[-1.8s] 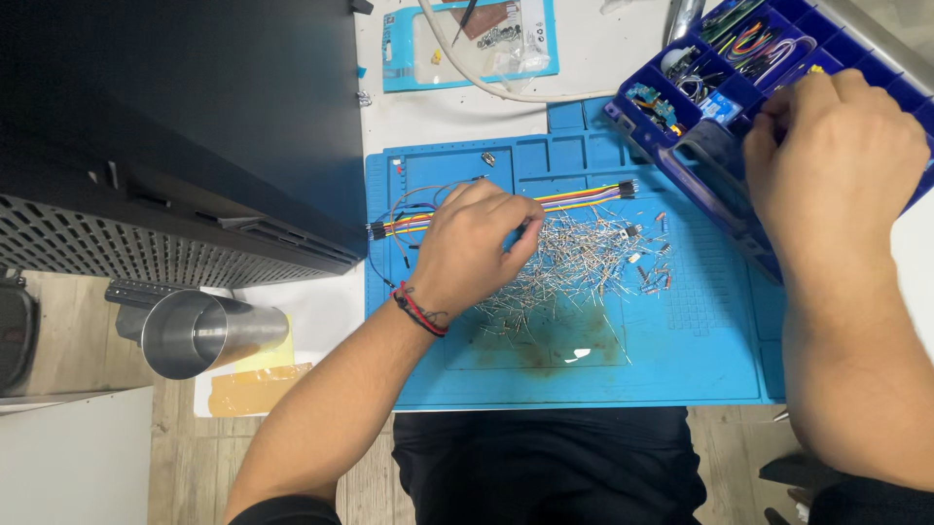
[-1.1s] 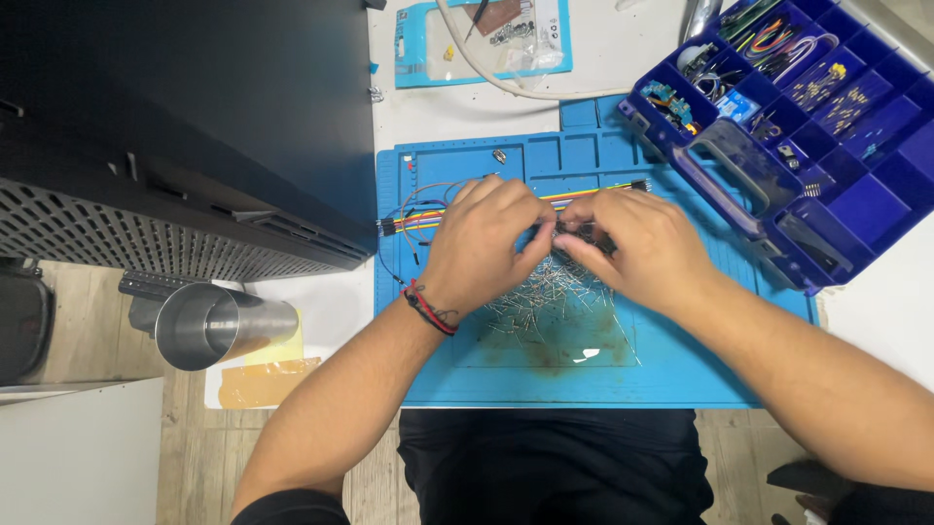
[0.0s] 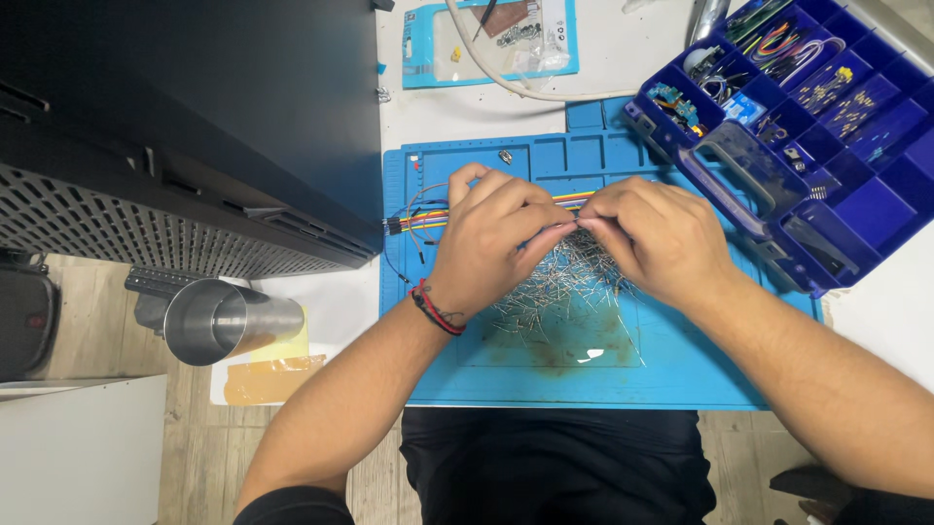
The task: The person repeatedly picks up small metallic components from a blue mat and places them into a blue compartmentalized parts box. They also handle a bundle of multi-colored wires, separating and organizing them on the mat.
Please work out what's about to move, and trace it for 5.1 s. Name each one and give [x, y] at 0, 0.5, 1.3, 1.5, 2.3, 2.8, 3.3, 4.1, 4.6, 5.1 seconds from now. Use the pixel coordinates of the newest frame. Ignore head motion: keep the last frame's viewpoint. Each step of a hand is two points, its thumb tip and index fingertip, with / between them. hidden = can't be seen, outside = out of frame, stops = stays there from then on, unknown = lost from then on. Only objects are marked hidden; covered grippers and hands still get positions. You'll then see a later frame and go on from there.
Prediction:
small resistor with wire leads: [576, 220] [580, 225] [577, 219] [579, 220] [580, 232] [583, 229] [582, 223] [582, 225] [591, 217] [859, 80]
left hand: [567, 224]/[569, 218] [571, 232]/[580, 219] [566, 219]/[577, 211] [567, 222]/[577, 217] [569, 230]/[577, 228] [572, 229]/[580, 228] [568, 227]/[580, 217] [573, 229]/[575, 221] [580, 239]/[578, 204] [579, 233]/[574, 218]
right hand: [583, 214]/[587, 217] [585, 217]/[586, 226] [586, 217]/[590, 217] [581, 221]/[587, 219] [584, 230]/[586, 230] [582, 231]/[584, 230] [587, 217]/[589, 220] [598, 213]/[591, 219] [602, 216]/[596, 221] [911, 59]/[901, 55]

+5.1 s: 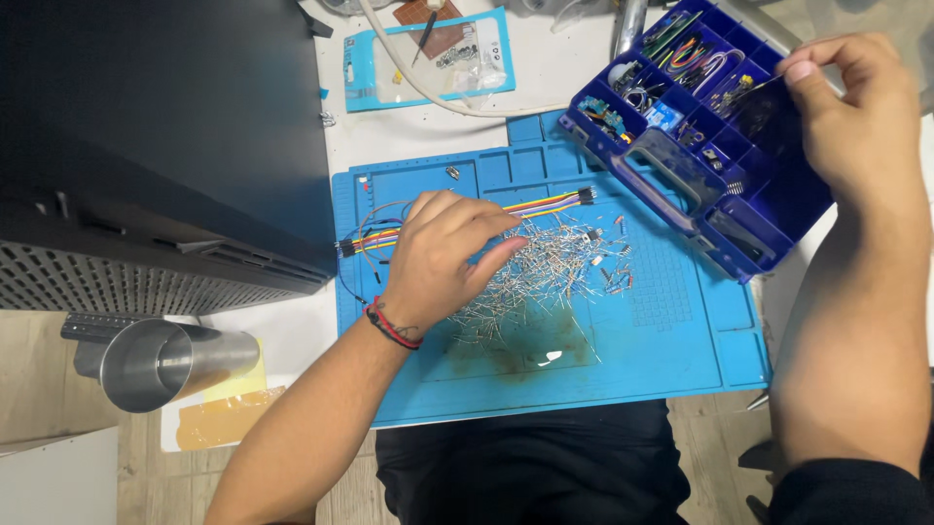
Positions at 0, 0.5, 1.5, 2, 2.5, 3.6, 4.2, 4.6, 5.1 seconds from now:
left hand: [523, 242]/[516, 228] [479, 241]/[525, 234] [596, 347]/[578, 345] [589, 341]/[565, 341] [533, 268]/[524, 271] [531, 267]/[526, 238] [527, 254]/[527, 247] [520, 251]/[527, 243] [520, 249]/[528, 242]
right hand: [795, 68]/[787, 65] [777, 73]/[807, 26] [576, 201]/[567, 200] [554, 228]/[544, 228] [546, 226]/[544, 219] [541, 239]/[538, 245] [535, 243]/[527, 241] [535, 238]/[536, 234] [540, 236]/[545, 239]

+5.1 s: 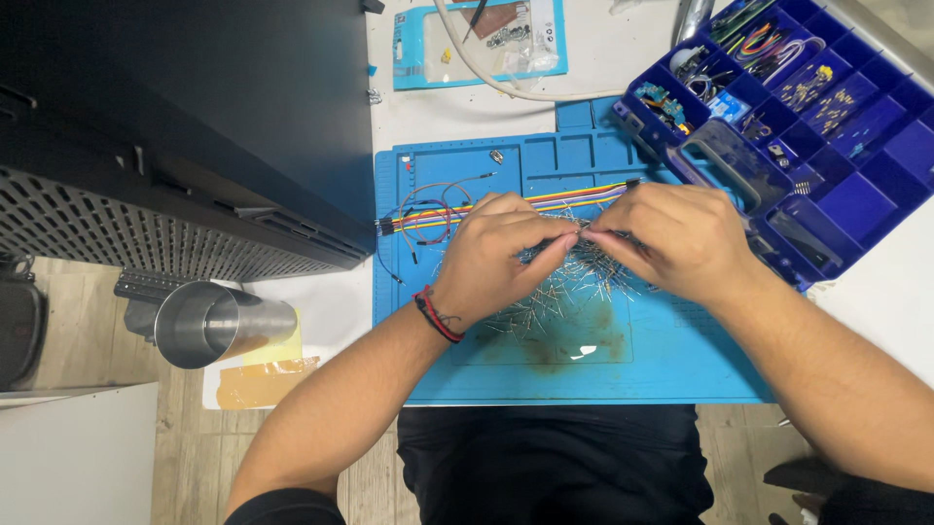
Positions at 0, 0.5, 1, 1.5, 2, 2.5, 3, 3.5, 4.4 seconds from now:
small blue resistor with wire leads: [581, 230] [583, 231] [583, 231] [579, 225] [585, 227] [586, 240] [593, 239] [712, 193] [896, 121]
left hand: [566, 238]/[576, 231] [567, 240]/[577, 234] [570, 239]/[578, 230] [562, 230]/[565, 226] [567, 241]/[557, 218] [579, 247]/[582, 240] [579, 252]/[582, 245] [577, 247]/[573, 252] [580, 250]/[576, 254]
right hand: [588, 226]/[594, 229] [589, 226]/[593, 226] [586, 228]/[590, 223] [594, 220]/[599, 221] [598, 217]/[605, 220] [599, 227]/[599, 232] [615, 217]/[610, 231] outside outside

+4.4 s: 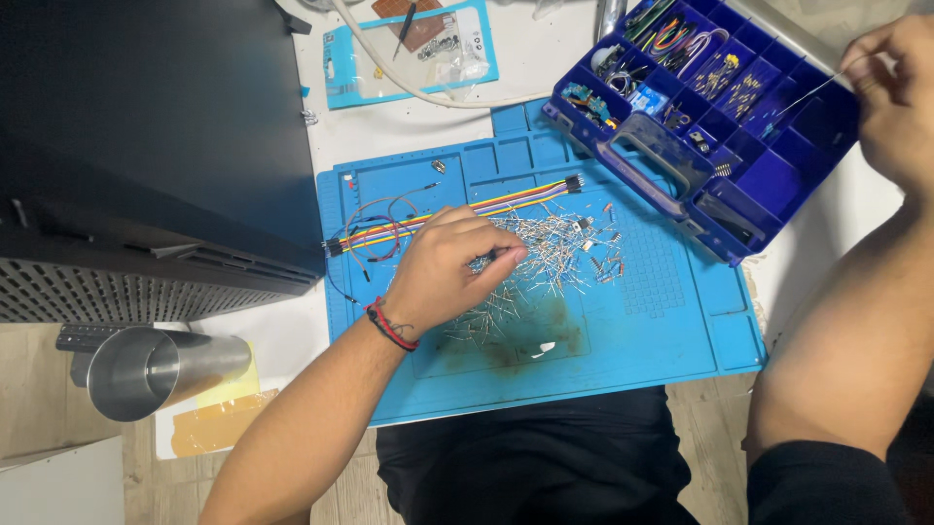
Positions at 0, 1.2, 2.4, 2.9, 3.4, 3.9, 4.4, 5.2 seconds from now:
small resistor with wire leads: hidden hidden [512, 235] [513, 233] [515, 227] [516, 229] [524, 210] [517, 231]
left hand: [522, 252]/[518, 255] [504, 250]/[492, 254] [501, 239]/[494, 241] [507, 241]/[506, 234] [503, 236]/[504, 228] [505, 240]/[510, 232] [491, 227]/[494, 220] [506, 239]/[514, 231]
right hand: [853, 56]/[850, 65] [621, 153]/[654, 192] [522, 234]/[524, 231] [520, 231]/[521, 229] [524, 225]/[527, 223] [520, 229]/[522, 224] [546, 201]/[553, 202] [519, 225]/[526, 228]

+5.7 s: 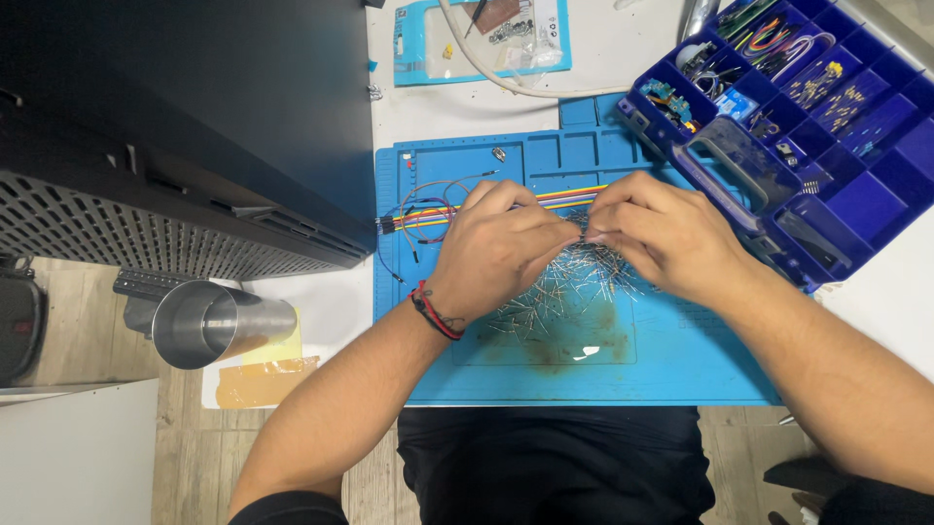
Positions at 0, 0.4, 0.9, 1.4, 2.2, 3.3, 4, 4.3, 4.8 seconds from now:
left hand: [569, 233]/[578, 233] [568, 231]/[576, 229] [572, 242]/[579, 240] [579, 243]/[578, 231] [568, 230]/[572, 228] [570, 227]/[572, 207] [578, 239]/[590, 236] stops

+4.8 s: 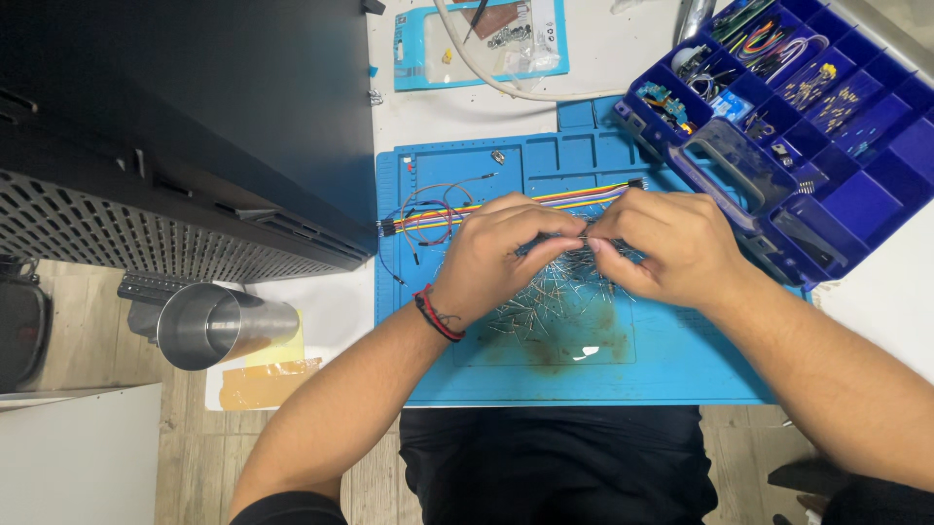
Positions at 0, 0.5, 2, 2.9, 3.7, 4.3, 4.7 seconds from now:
left hand: [577, 239]/[584, 231] [573, 237]/[585, 236] [576, 242]/[586, 239] [565, 223]/[562, 224] [575, 239]/[570, 228] [578, 275]/[591, 244] [566, 259]/[557, 259]
right hand: [586, 237]/[597, 245] [584, 238]/[592, 245] [584, 240]/[591, 244] [663, 170]/[657, 184] [904, 48]/[905, 52] [643, 210]/[651, 207] [611, 258]/[607, 242]

